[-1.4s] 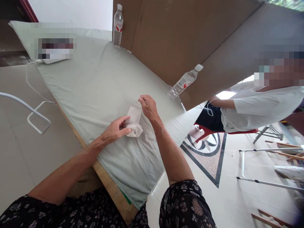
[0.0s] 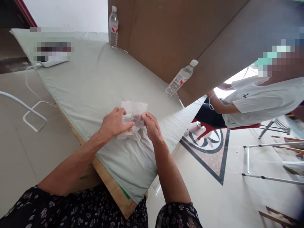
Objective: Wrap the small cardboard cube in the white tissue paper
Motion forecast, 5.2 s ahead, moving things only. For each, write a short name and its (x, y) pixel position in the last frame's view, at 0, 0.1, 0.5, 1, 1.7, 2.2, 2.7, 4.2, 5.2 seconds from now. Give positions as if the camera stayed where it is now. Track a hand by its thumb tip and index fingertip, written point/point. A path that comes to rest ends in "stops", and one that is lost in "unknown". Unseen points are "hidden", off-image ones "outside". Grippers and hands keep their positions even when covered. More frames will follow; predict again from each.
small cardboard cube with red print: (127, 129) (128, 130) (128, 131) (128, 131) (128, 131) (128, 131) (128, 124) (166, 121) (129, 120)
left hand: (131, 123)/(125, 116) (128, 121)/(125, 118) (122, 115)/(120, 116) (119, 115)/(119, 116) (117, 110)/(118, 103) (121, 117)/(123, 114) (122, 139)/(123, 118) (124, 137)/(124, 118) (124, 137)/(124, 115)
right hand: (141, 114)/(141, 119) (141, 114)/(141, 120) (144, 113)/(142, 118) (145, 112)/(142, 117) (146, 114)/(147, 112) (131, 138)/(126, 133) (130, 129)/(131, 117) (145, 127)/(148, 118) (128, 125)/(128, 114)

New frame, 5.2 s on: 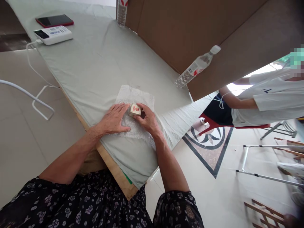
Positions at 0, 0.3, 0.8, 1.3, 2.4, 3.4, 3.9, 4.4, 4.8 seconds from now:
white tissue paper: (135, 112) (135, 112) (135, 110) (137, 103) (135, 111) (136, 104) stops
left hand: (129, 128)/(130, 105) (129, 127)/(129, 105) (129, 122)/(130, 106) (134, 110)/(131, 110) (127, 122)/(123, 124) (130, 115)/(130, 115) (135, 110)/(131, 112) stops
right hand: (134, 116)/(134, 104) (136, 118)/(140, 103) (137, 130)/(133, 130) (141, 110)/(142, 112) (136, 116)/(136, 104) (138, 120)/(140, 117) (137, 111)/(140, 115) stops

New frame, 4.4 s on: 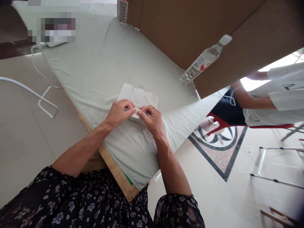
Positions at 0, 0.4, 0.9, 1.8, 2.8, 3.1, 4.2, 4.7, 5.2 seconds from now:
white tissue paper: (137, 102) (136, 102) (136, 101) (134, 102) (142, 107) (143, 107) (138, 102) (138, 103) (140, 104)
left hand: (133, 109)/(130, 113) (133, 109)/(130, 112) (134, 109)/(131, 111) (120, 108)/(114, 106) (132, 113)/(135, 111) (134, 112)/(137, 111) (135, 114)/(137, 113) (130, 113)/(133, 106) (134, 115)/(136, 103)
right hand: (136, 110)/(139, 114) (136, 110)/(139, 113) (137, 115)/(134, 114) (129, 115)/(129, 114) (154, 119)/(158, 113) (144, 113)/(155, 106) (137, 112)/(143, 97) (139, 118)/(136, 102) (146, 108)/(149, 101)

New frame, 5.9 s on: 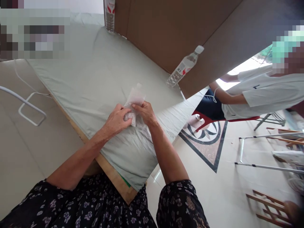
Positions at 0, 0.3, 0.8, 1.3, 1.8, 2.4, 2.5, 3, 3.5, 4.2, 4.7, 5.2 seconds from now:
white tissue paper: (134, 104) (134, 109) (128, 121) (130, 119) (130, 119) (129, 117) (128, 118) (129, 118) (128, 116) stops
left hand: (131, 118)/(133, 112) (129, 117)/(126, 106) (123, 119)/(127, 115) (131, 122)/(132, 115) (130, 119)/(132, 110) (131, 117)/(132, 111) (131, 118)/(132, 111) (129, 116)/(131, 109) (127, 109)/(128, 110) (124, 109)/(126, 112) (123, 109)/(125, 112) (119, 109)/(121, 105)
right hand: (132, 105)/(132, 106) (130, 110)/(129, 112) (130, 124)/(126, 114) (133, 114)/(130, 119) (131, 120)/(131, 115) (133, 112)/(131, 110) (132, 110)/(130, 111) (128, 105)/(127, 107) (130, 111)/(127, 111) (129, 119)/(135, 101) (125, 121)/(127, 109) (125, 123)/(134, 102)

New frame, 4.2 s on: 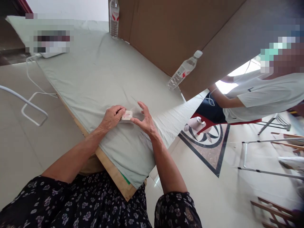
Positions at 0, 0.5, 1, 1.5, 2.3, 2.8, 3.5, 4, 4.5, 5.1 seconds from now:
white tissue paper: (127, 116) (127, 116) (127, 115) (128, 115) (128, 114) (128, 114) (129, 114) (128, 113) (130, 112) (131, 108)
left hand: (125, 109)/(126, 112) (124, 109)/(126, 112) (120, 109)/(122, 106) (120, 110)/(122, 106) (124, 116)/(125, 105) (123, 115)/(125, 105) (124, 115)/(126, 105) (125, 115)/(127, 106) (124, 117)/(127, 104) (127, 114)/(128, 108)
right hand: (130, 119)/(135, 102) (125, 121)/(127, 109) (125, 123)/(135, 103) (126, 121)/(130, 107) (126, 120)/(130, 108) (125, 120)/(130, 109) (134, 113)/(133, 110) (130, 111)/(128, 113) (134, 96)/(133, 100) (139, 85)/(139, 88)

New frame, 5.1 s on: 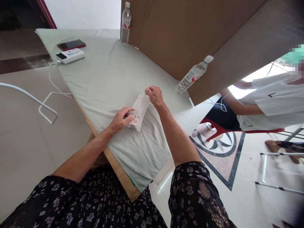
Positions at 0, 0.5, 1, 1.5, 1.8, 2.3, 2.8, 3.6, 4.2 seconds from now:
small cardboard cube with red print: (134, 120) (135, 121) (135, 121) (135, 121) (135, 121) (135, 121) (135, 121) (135, 121) (143, 116)
left hand: (134, 117)/(135, 111) (132, 112)/(134, 110) (130, 113)/(131, 108) (131, 103)/(135, 103) (133, 101)/(129, 103) (135, 107)/(130, 108) (121, 103)/(122, 101) (128, 109)/(130, 110) (132, 135)/(131, 114)
right hand: (147, 89)/(146, 93) (140, 110)/(140, 111) (145, 110)/(149, 106) (149, 102)/(149, 108) (152, 103)/(150, 107) (152, 103)/(151, 107) (155, 102)/(154, 105) (144, 125)/(138, 125) (142, 120)/(143, 111)

